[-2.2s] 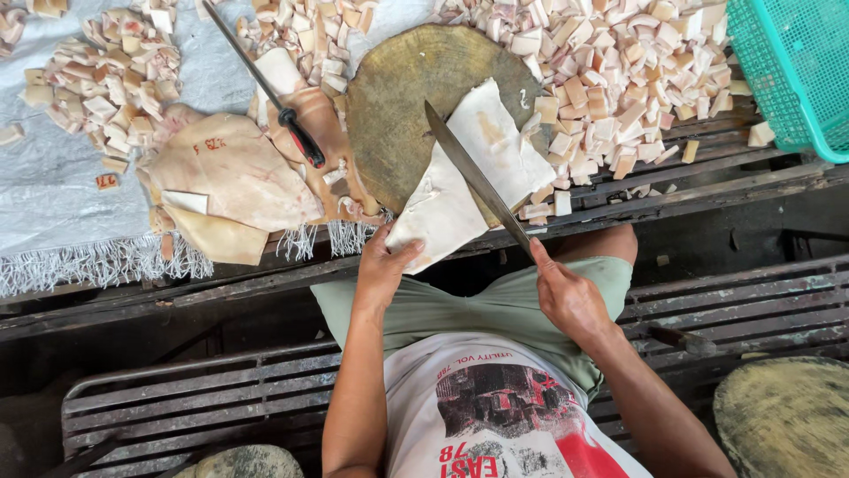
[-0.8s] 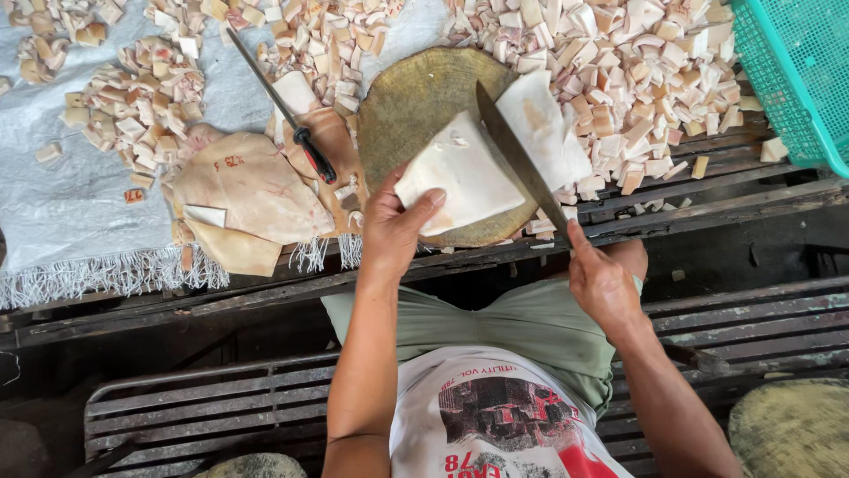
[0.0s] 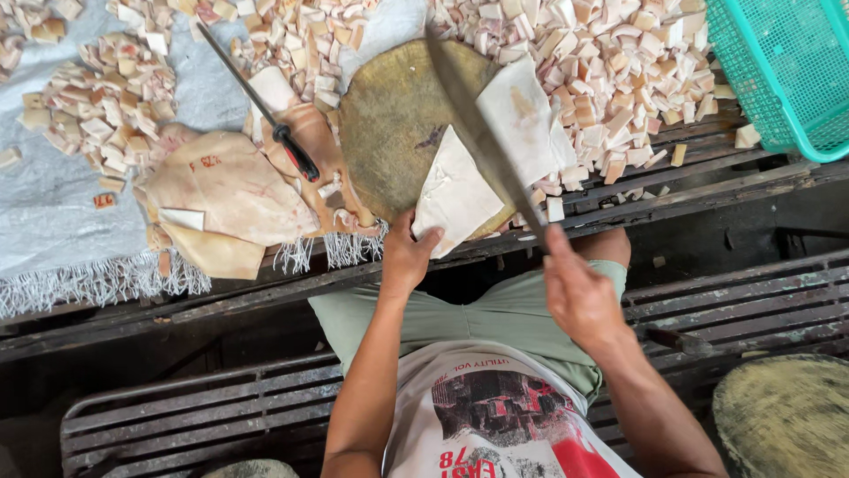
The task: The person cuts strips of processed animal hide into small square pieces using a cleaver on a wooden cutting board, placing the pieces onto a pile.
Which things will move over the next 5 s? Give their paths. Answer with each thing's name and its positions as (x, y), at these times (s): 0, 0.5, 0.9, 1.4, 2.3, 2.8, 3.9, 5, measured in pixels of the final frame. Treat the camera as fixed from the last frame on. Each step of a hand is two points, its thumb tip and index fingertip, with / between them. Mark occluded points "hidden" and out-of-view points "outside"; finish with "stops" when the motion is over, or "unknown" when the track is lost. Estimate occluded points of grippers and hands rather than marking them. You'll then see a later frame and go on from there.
long steel cleaver: (496, 157) (483, 196) (507, 154) (502, 190) (665, 145) (486, 178) (533, 167) (563, 170)
white triangular hide sheet: (456, 197) (463, 212) (454, 196) (442, 217) (454, 189) (456, 193) (481, 180) (481, 156)
left hand: (438, 230)/(424, 210) (440, 236)/(430, 216) (438, 232)/(430, 215) (432, 231)/(426, 216) (432, 210)/(419, 195) (447, 213)/(432, 196) (458, 218)/(471, 164) (461, 166)/(467, 143)
right hand: (554, 267)/(562, 230) (533, 274)/(530, 237) (559, 269)/(568, 232) (557, 283)/(554, 244) (590, 270)/(630, 251) (536, 277)/(534, 240) (562, 272)/(573, 231) (570, 241)/(576, 210)

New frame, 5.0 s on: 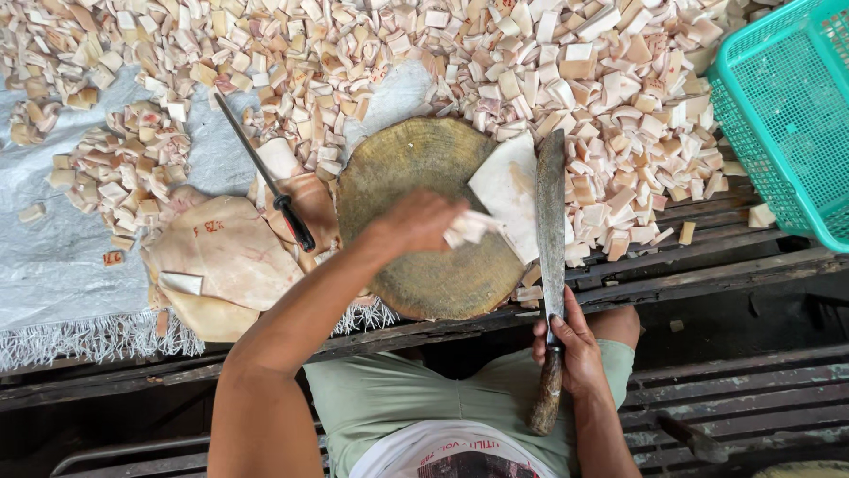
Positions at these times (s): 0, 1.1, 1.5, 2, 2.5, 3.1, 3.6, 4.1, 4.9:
long steel cleaver: (552, 246) (553, 237) (495, 250) (557, 218) (496, 263) (457, 262) (473, 268) (443, 281) (485, 263)
white triangular hide sheet: (470, 228) (398, 184) stops
white hide sheet with tan stain: (511, 190) (503, 221) (438, 278) (429, 287) (425, 295) (427, 287) (409, 299) (421, 288) (436, 294)
left hand: (447, 242)/(453, 219) (495, 202)/(471, 178) (410, 283)/(392, 271) (414, 301)/(390, 265) (418, 301)/(386, 272) (418, 293)/(398, 272) (409, 296)/(392, 276) (420, 299)/(399, 279) (435, 320)/(427, 261)
right hand: (558, 321)/(566, 286) (557, 316)/(574, 281) (539, 354)/(542, 315) (578, 367)/(602, 347) (540, 359)/(541, 318) (527, 361)/(521, 325) (534, 366)/(527, 324) (508, 372)/(497, 331) (533, 359)/(534, 318)

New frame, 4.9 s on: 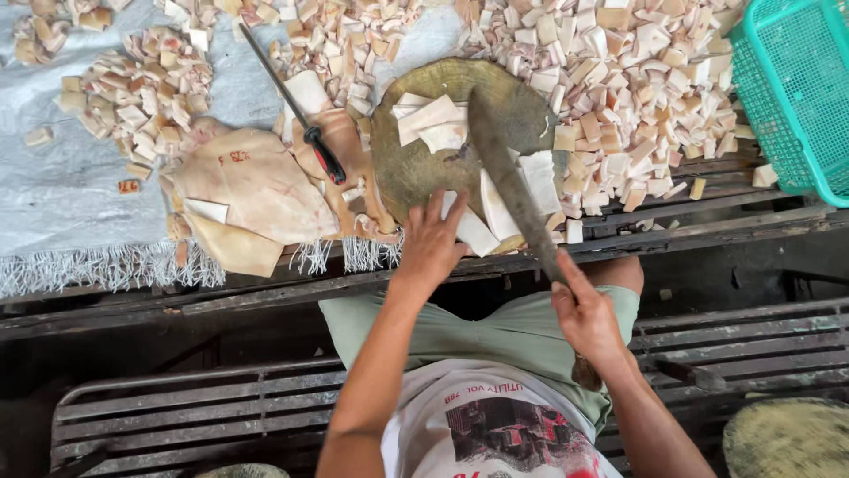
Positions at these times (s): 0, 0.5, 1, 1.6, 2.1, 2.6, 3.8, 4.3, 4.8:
long steel cleaver: (517, 199) (582, 189) (579, 183) (580, 181) (582, 180) (580, 174) (502, 224) (556, 184) (563, 160)
white hide sheet with tan stain: (470, 226) (511, 201) hidden hidden hidden hidden hidden hidden hidden
wide white hide strip: (540, 181) (540, 181) (540, 181) (540, 181) (543, 192) (512, 174) (512, 174) (560, 143) (541, 138)
narrow white hide strip: hidden hidden hidden hidden hidden hidden (406, 180) (480, 221) (477, 225)
left hand: (464, 255)/(461, 195) (494, 218)/(523, 158) (450, 111)/(460, 90) (503, 148)/(533, 128) (534, 184)/(524, 171) (484, 154)/(485, 110) (395, 189)/(385, 165) (466, 225)/(465, 211) (453, 231)/(450, 219)
right hand: (560, 292)/(563, 252) (582, 261)/(599, 231) (580, 256)/(593, 224) (580, 254)/(593, 221) (584, 252)/(597, 218) (584, 250)/(596, 217) (572, 303)/(566, 263) (587, 277)/(594, 241) (593, 294)/(606, 260)

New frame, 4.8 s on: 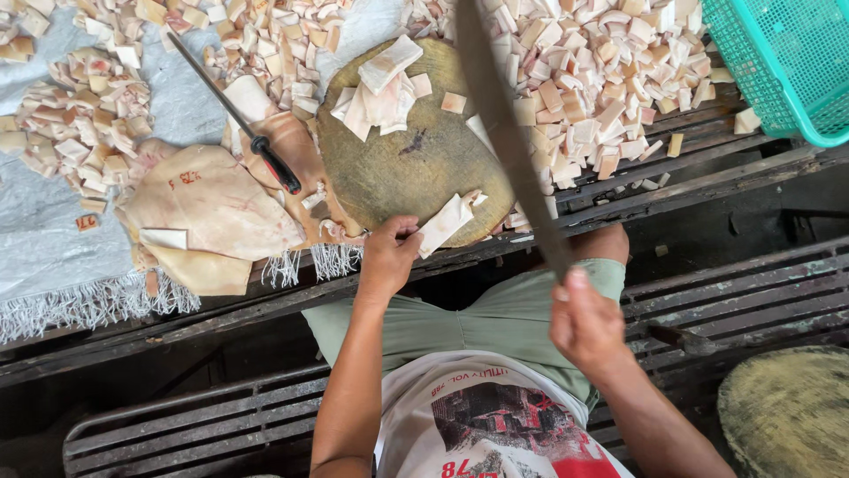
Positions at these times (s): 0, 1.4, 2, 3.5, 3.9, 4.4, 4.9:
long steel cleaver: (515, 153) (475, 172) (529, 159) (527, 140) (481, 182) (460, 202) (446, 209)
wide white hide strip: (480, 131) (480, 131) (480, 131) (453, 211) (442, 208) (439, 216) (439, 217)
left hand: (420, 234)/(417, 221) (434, 221)/(429, 220) (452, 152)/(453, 131) (432, 219)/(424, 211) (427, 215)/(417, 206) (429, 210)/(421, 204) (436, 215)/(423, 208)
right hand: (562, 287)/(566, 255) (546, 290)/(546, 252) (565, 270)/(574, 227) (573, 271)/(587, 237) (545, 288)/(542, 246) (526, 293)/(517, 253) (523, 301)/(510, 261)

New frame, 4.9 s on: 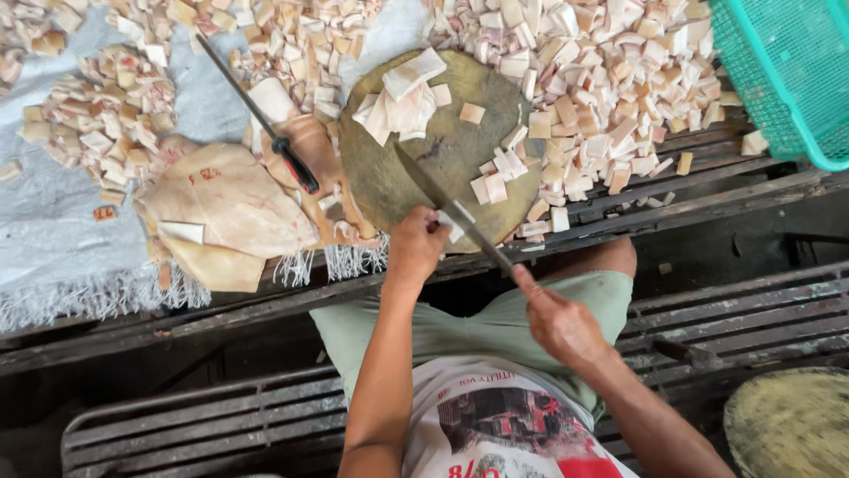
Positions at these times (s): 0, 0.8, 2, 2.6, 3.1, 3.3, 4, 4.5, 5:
long steel cleaver: (459, 215) (516, 150) (526, 181) (532, 163) (519, 165) (520, 173) (485, 222) (526, 141) (535, 168)
pale rectangular hide strip: (414, 73) (416, 73) (472, 220) (465, 222) (466, 224) (466, 222) (485, 195) hidden hidden
curved white hide strip: hidden hidden (408, 101) (408, 101) (408, 101) (408, 101) (408, 101) (434, 91) (472, 210)
left hand: (448, 221)/(435, 214) (414, 111)/(382, 79) (435, 251)/(455, 228) (435, 254)/(447, 233) (440, 245)/(451, 228) (441, 245)/(450, 228) (377, 174)/(371, 163) (427, 117)/(415, 94) (434, 236)/(449, 223)
right hand: (531, 309)/(521, 269) (566, 243)/(564, 204) (572, 297)/(583, 257) (575, 296)/(588, 258) (576, 297)/(582, 258) (559, 304)/(571, 264) (558, 304)/(544, 264) (566, 241)/(567, 202) (569, 268)/(578, 226)

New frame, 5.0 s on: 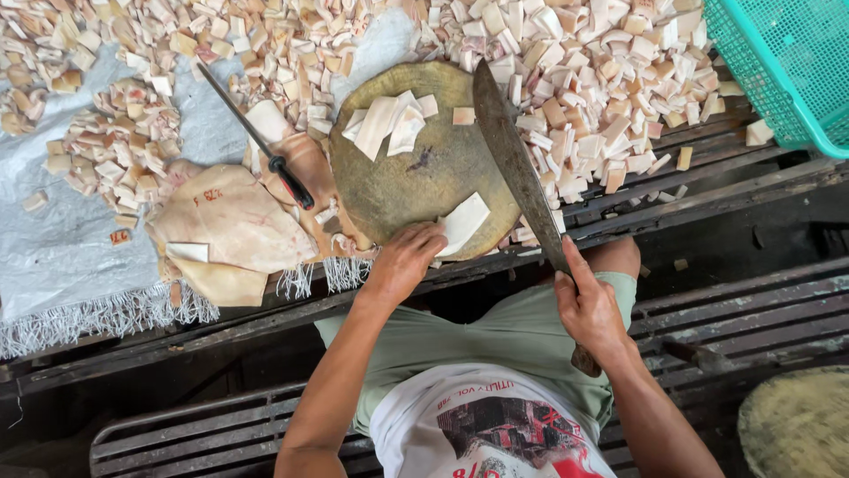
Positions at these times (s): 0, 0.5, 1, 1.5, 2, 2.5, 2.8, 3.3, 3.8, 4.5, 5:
long steel cleaver: (523, 179) (494, 207) (489, 210) (497, 178) (493, 186) (469, 213) (475, 219) (492, 188) (516, 180) (472, 223) (467, 224)
curved white hide strip: (460, 224) (449, 237) (449, 238) (447, 235) (443, 235) (442, 240) (437, 246) hidden hidden hidden hidden
pinkish hide strip: (375, 126) (375, 126) (375, 126) (375, 126) (375, 126) (375, 126) (375, 126) (375, 126) (441, 180) (457, 242) (457, 234)
left hand: (426, 251)/(439, 238) (404, 278)/(420, 259) (414, 275)/(427, 256) (420, 273)/(430, 253) (423, 267)/(431, 252) (422, 267)/(431, 255) (412, 250)/(414, 242) (380, 149)/(356, 126) (425, 211)/(423, 196) (423, 272)/(434, 250) (426, 258)/(438, 241)
right hand: (562, 279)/(569, 236) (552, 309)/(554, 277) (542, 310)/(542, 280) (548, 312)/(557, 276) (543, 311)/(548, 275) (536, 324)/(530, 288) (542, 328)/(536, 285) (554, 279)/(546, 242) (561, 273)/(563, 234) (540, 320)/(529, 280) (534, 316)/(522, 275)

